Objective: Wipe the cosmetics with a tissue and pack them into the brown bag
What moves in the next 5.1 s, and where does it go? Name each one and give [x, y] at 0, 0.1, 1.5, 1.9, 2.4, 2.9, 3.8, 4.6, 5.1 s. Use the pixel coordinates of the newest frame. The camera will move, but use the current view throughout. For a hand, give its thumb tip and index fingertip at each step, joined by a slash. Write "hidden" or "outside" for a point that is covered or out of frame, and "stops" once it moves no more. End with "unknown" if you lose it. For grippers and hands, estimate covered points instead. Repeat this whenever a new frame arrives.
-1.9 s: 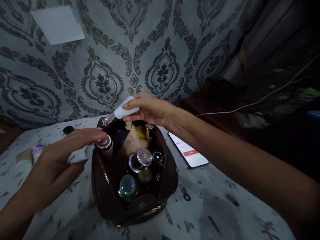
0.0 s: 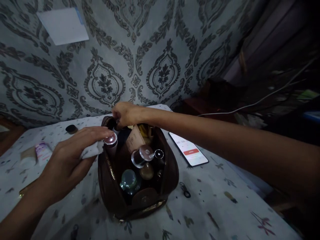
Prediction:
white tissue: [92, 150] [92, 151] [101, 145] [69, 157] [61, 186] [53, 211] outside outside [97, 102]
pink bottle with shiny round cap: [111, 143] [111, 142] [122, 139] [120, 141] [122, 138] [116, 141] stops
peach cosmetic tube: [135, 140] [135, 140] [135, 140] [135, 140] [135, 140] [135, 140] [133, 137] [130, 131] [141, 87]
left hand: [91, 150]/[113, 136] [91, 151]/[114, 137] [100, 146]/[118, 128] [77, 157]/[90, 144] [64, 191]/[82, 173] [54, 216]/[78, 194] outside/[63, 226] outside/[58, 217] [138, 146]/[133, 104]
right hand: [118, 128]/[116, 123] [119, 128]/[116, 123] [122, 117]/[119, 122] [121, 140]/[117, 136] [125, 135]/[119, 132] [116, 140]/[110, 130] [133, 139]/[126, 134] [121, 122]/[111, 110] unknown

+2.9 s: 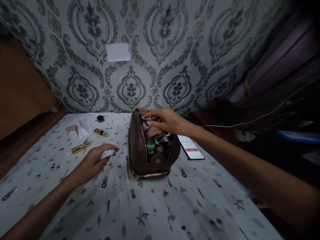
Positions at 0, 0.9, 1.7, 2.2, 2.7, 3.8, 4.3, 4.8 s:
white tissue: [107, 154] [97, 168] [98, 160] [160, 97] [163, 111] [146, 119] [161, 134] [165, 137]
peach cosmetic tube: [153, 132] [152, 128] [153, 122] [171, 95] [171, 112] [157, 130] [183, 125] [181, 133]
left hand: [109, 156]/[119, 150] [101, 169]/[109, 166] [106, 158]/[112, 157] [173, 113]/[170, 100] [167, 118]/[171, 109] [148, 122]/[152, 118] [161, 134]/[166, 132] [164, 143]/[167, 134]
right hand: [148, 122]/[143, 118] [158, 123]/[153, 121] [158, 110]/[154, 103] [204, 81]/[189, 62] [180, 117]/[176, 108] [164, 135]/[161, 130] [207, 135]/[205, 130] [208, 148]/[206, 142]

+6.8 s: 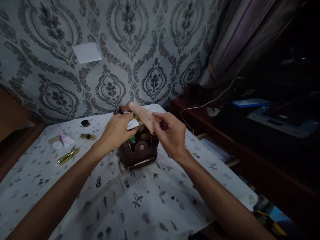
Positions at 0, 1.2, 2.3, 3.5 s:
peach cosmetic tube: [143, 116] [141, 126] [141, 134] [142, 135]
right hand: [156, 120]/[150, 115] [130, 107]/[130, 106] [119, 114]/[120, 110] [118, 110]/[125, 114]

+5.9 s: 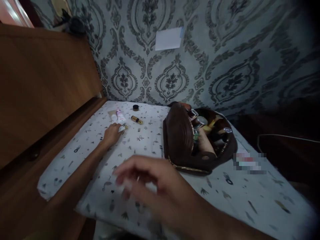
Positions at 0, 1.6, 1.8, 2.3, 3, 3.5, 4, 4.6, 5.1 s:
white tissue: [122, 129] hidden [125, 106] [135, 140] [129, 150] [144, 153] [145, 151] [144, 153] [132, 143]
pink and white tube: [121, 117] hidden [126, 116] [142, 150] [141, 155] [143, 146] [145, 142] [150, 150] [141, 155]
right hand: [124, 180]/[115, 175] [138, 152]/[135, 150] [139, 150]/[138, 146] [141, 147]/[140, 143] [142, 152]/[141, 152] [144, 148]/[144, 146] [149, 149]/[146, 152] [148, 147]/[149, 149] [147, 148]/[148, 148]

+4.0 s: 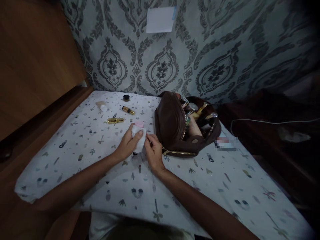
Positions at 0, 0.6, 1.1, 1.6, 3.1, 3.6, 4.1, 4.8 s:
white tissue: [139, 139] [139, 142] [126, 133] [119, 144] [137, 140] stops
pink and white tube: [139, 130] [144, 138] [136, 143] [140, 136] [276, 111] [212, 98] [198, 104] [197, 106]
left hand: [144, 130]/[142, 130] [143, 132]/[138, 137] [133, 120]/[134, 123] [135, 121]/[131, 135] [142, 126]/[138, 138] [141, 126]/[138, 137] unknown
right hand: [144, 137]/[141, 140] [143, 134]/[144, 137] [142, 136]/[143, 136] [148, 132]/[150, 133] [290, 105]/[259, 115] [216, 90]/[216, 87] [198, 97]/[194, 92] [193, 100]/[189, 97]

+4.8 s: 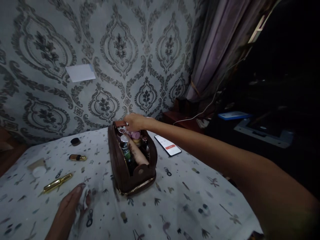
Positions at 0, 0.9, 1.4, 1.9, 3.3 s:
pink and white tube: [134, 133] [130, 133] hidden hidden [127, 136]
left hand: [85, 184]/[84, 197] [83, 184]/[85, 201] [84, 184]/[85, 199] [82, 185]/[86, 201] [76, 160]/[77, 156]
right hand: [127, 129]/[125, 126] [132, 138]/[132, 135] [119, 129]/[117, 127] [117, 142]/[115, 135] [69, 196]/[71, 195]

